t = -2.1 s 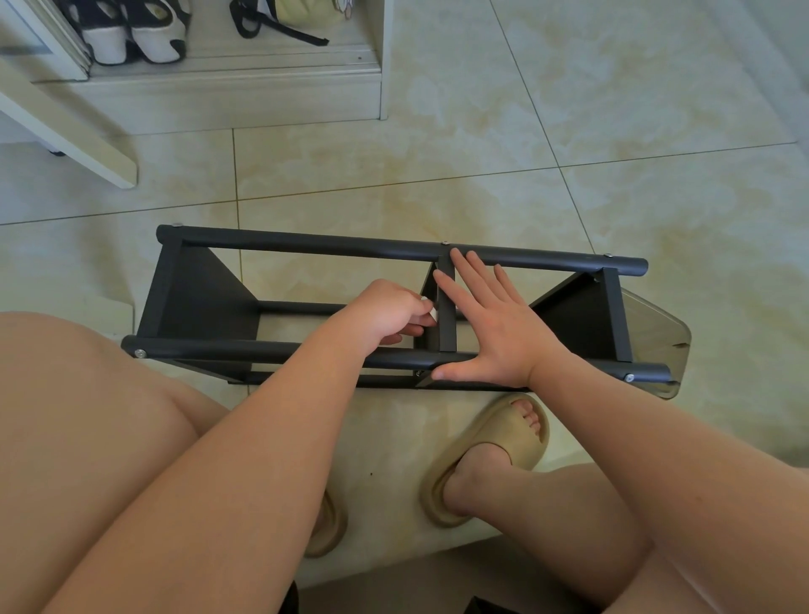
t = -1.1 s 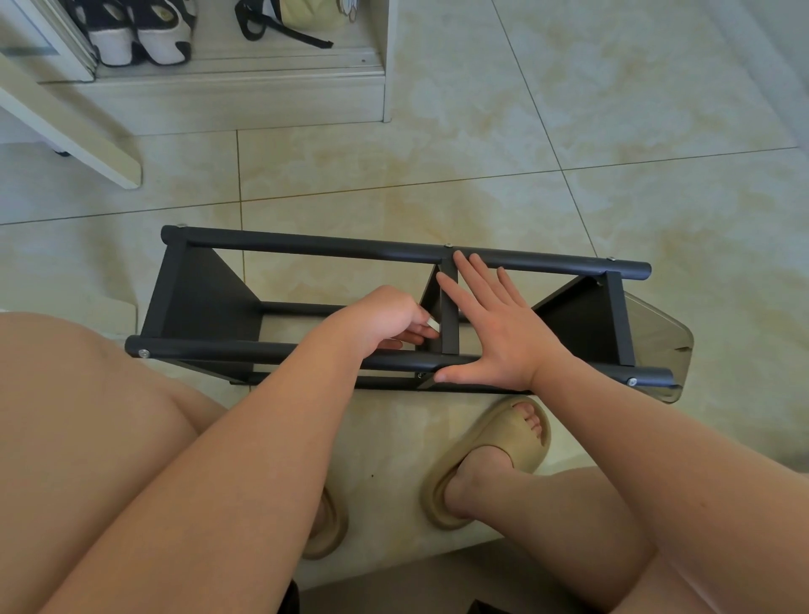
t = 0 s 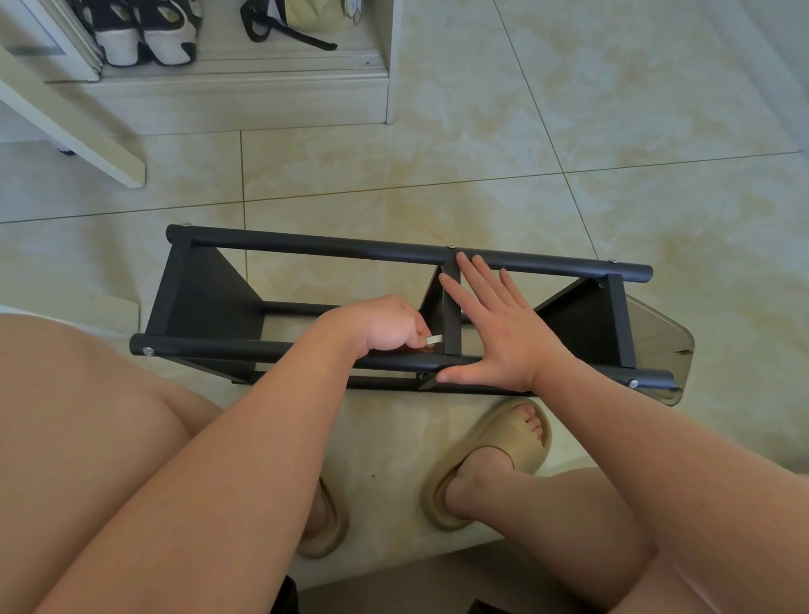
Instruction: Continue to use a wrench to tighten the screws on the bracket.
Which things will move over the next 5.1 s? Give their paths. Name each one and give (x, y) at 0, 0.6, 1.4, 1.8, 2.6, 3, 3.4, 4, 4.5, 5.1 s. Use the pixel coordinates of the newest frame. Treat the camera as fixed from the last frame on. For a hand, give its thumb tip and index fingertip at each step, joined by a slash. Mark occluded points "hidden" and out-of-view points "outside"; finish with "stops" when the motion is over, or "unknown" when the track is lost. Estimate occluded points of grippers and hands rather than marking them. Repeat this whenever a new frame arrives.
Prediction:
black metal three-tier rack: (450, 306) (440, 303) (393, 213) (393, 212) (378, 190) (380, 223) (378, 216) (375, 210) stops
small silver wrench: (432, 341) (406, 311) (362, 122) (355, 130) (352, 200) (356, 263) (352, 259) (348, 253) (368, 264) (373, 258)
left hand: (419, 343)/(430, 344) (382, 318)/(384, 328) (345, 130)/(344, 125) (334, 132)/(336, 138) (337, 201)/(336, 204) (341, 263)/(340, 266) (335, 237)/(335, 245) (341, 249)/(343, 253) (357, 263)/(362, 261) (373, 254)/(371, 255)
right hand: (431, 373)/(442, 271) (427, 361)/(438, 260) (411, 170)/(410, 139) (416, 161)/(419, 155) (403, 229)/(404, 220) (404, 284)/(405, 276) (399, 268)/(396, 235) (374, 276)/(374, 209) (373, 288)/(372, 221) (372, 288)/(375, 229)

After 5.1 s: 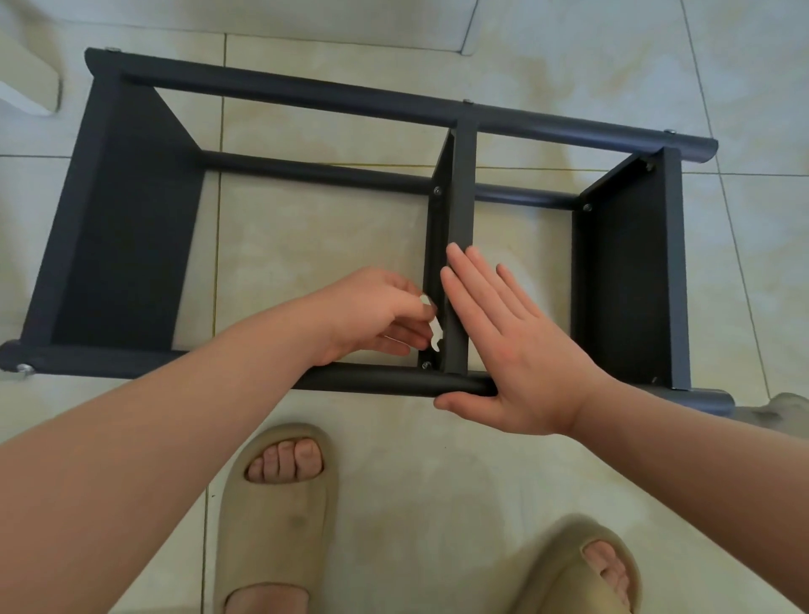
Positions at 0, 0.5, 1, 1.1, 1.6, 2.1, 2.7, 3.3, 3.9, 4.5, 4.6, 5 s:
small silver wrench: (432, 320) (437, 313) (437, 316) (437, 318) (432, 327) (429, 340) (427, 350) (434, 323) (436, 314) (436, 315) (437, 320) (434, 323)
left hand: (433, 311)/(431, 316) (438, 313)/(441, 311) (440, 306)/(438, 315) (437, 308)/(437, 318) (422, 318)/(428, 329) (414, 337)/(425, 348) (413, 358)/(419, 365) (437, 315)/(433, 319) (441, 303)/(437, 307) (437, 311)/(436, 318) (439, 316)/(437, 323) (431, 317)/(435, 321)

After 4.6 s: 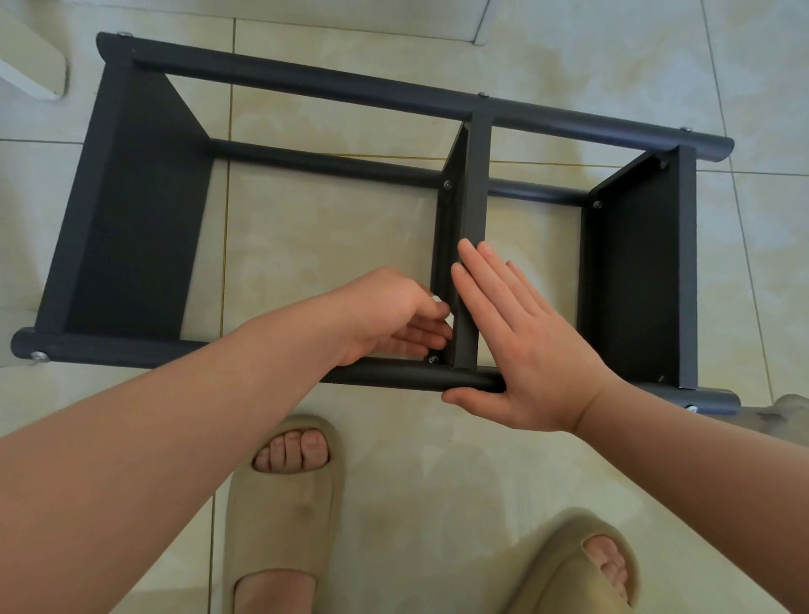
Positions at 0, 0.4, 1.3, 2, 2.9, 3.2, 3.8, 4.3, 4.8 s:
small silver wrench: (446, 315) (444, 318) (440, 340) (431, 335) (445, 291) (445, 301) (446, 315) (442, 322) (437, 336)
left hand: (448, 311)/(447, 318) (440, 313)/(445, 317) (424, 347)/(437, 352) (420, 342)/(430, 334) (452, 285)/(450, 292) (453, 296)/(449, 301) (447, 308)/(447, 317) (433, 315)/(441, 323) (423, 333)/(432, 342)

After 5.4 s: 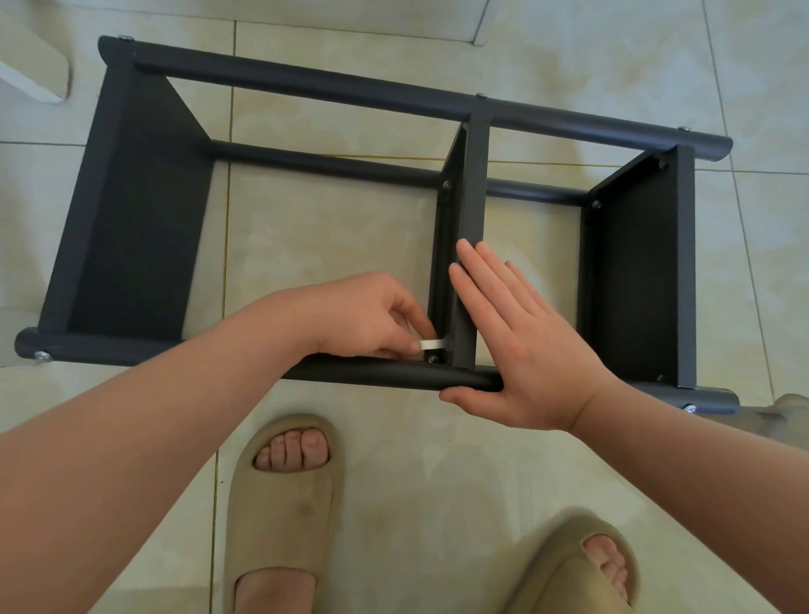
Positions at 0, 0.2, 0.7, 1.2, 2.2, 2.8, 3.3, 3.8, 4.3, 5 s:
small silver wrench: (431, 344) (434, 329) (444, 302) (444, 300) (446, 297) (443, 287) (444, 312) (441, 320) (437, 333) (432, 334)
left hand: (423, 348)/(434, 343) (429, 322)/(442, 319) (451, 295)/(446, 307) (450, 298)/(452, 314) (440, 292)/(449, 291) (454, 288)/(454, 293) (446, 311)/(446, 319) (437, 315)/(439, 324) (425, 331)/(432, 339) (423, 338)/(432, 330)

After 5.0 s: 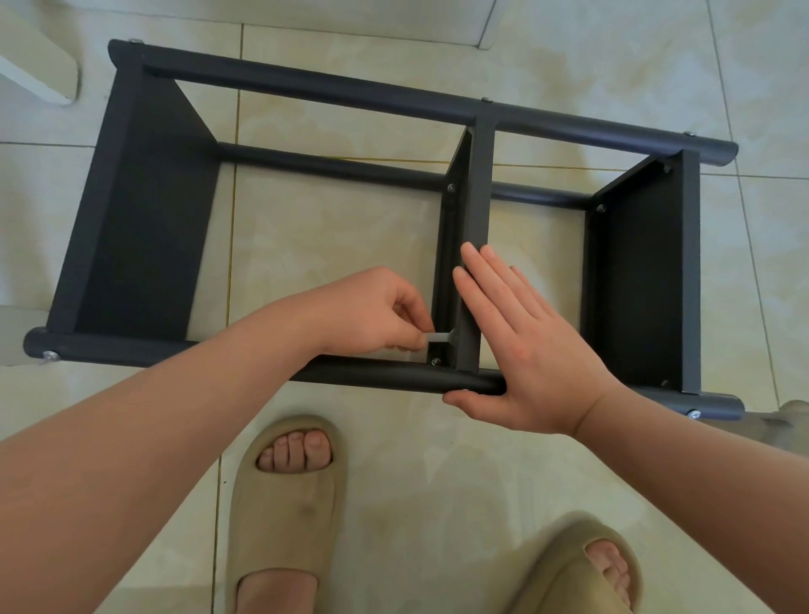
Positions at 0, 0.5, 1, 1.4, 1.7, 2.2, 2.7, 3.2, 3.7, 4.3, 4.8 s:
black metal three-tier rack: (470, 233) (470, 233) (469, 233) (470, 232) (470, 233) (471, 234) (470, 232) (470, 234) (470, 242) (464, 253) (468, 319)
small silver wrench: (436, 337) (448, 314) (450, 306) (448, 317) (446, 322) (442, 330) (439, 340) (438, 349) (456, 145) (460, 57) (477, 128)
left hand: (427, 341)/(436, 333) (452, 305)/(446, 303) (451, 294)/(452, 302) (447, 310)/(447, 316) (441, 312)/(444, 320) (432, 324)/(436, 331) (422, 341)/(433, 346) (426, 356)/(430, 365) (434, 138)/(431, 151) (430, 51)/(433, 66) (414, 99)/(425, 126)
right hand: (440, 385)/(461, 269) (440, 384)/(461, 269) (440, 384)/(461, 268) (441, 386)/(462, 269) (440, 385)/(461, 269) (440, 383)/(461, 269) (441, 385)/(461, 268) (441, 388)/(459, 269) (522, 213)/(536, 136) (570, 112)/(566, 99) (676, 262)/(663, 214)

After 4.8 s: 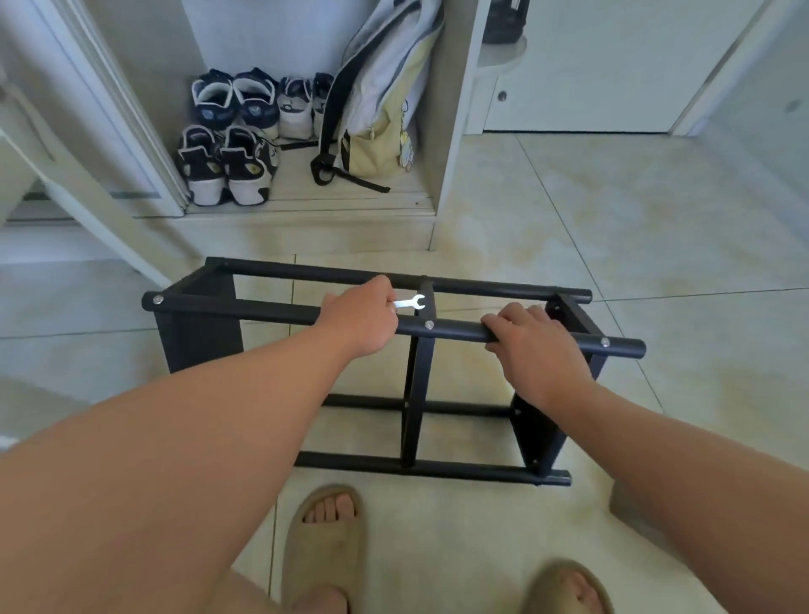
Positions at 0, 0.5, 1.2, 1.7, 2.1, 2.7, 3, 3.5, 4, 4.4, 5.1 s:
black metal three-tier rack: (418, 373) (451, 479) (470, 556) (468, 525) (470, 523) (473, 516) stops
small silver wrench: (407, 303) (430, 475) (442, 545) (439, 556) (438, 556) (453, 539) (459, 524) (462, 515) (459, 513) (460, 525) (453, 541)
left hand: (386, 297)/(390, 304) (406, 470)/(410, 479) (413, 553)/(419, 547) (414, 556)/(407, 571) (422, 556)/(424, 562) (452, 514)/(451, 516) (462, 504)/(460, 500) (460, 497)/(459, 494) (455, 497)/(459, 508) (454, 505)/(461, 525) (434, 527)/(451, 545)
right hand: (488, 338)/(485, 323) (533, 536)/(526, 493) outside/(510, 511) outside/(484, 474) outside/(480, 472) outside/(482, 473) stops

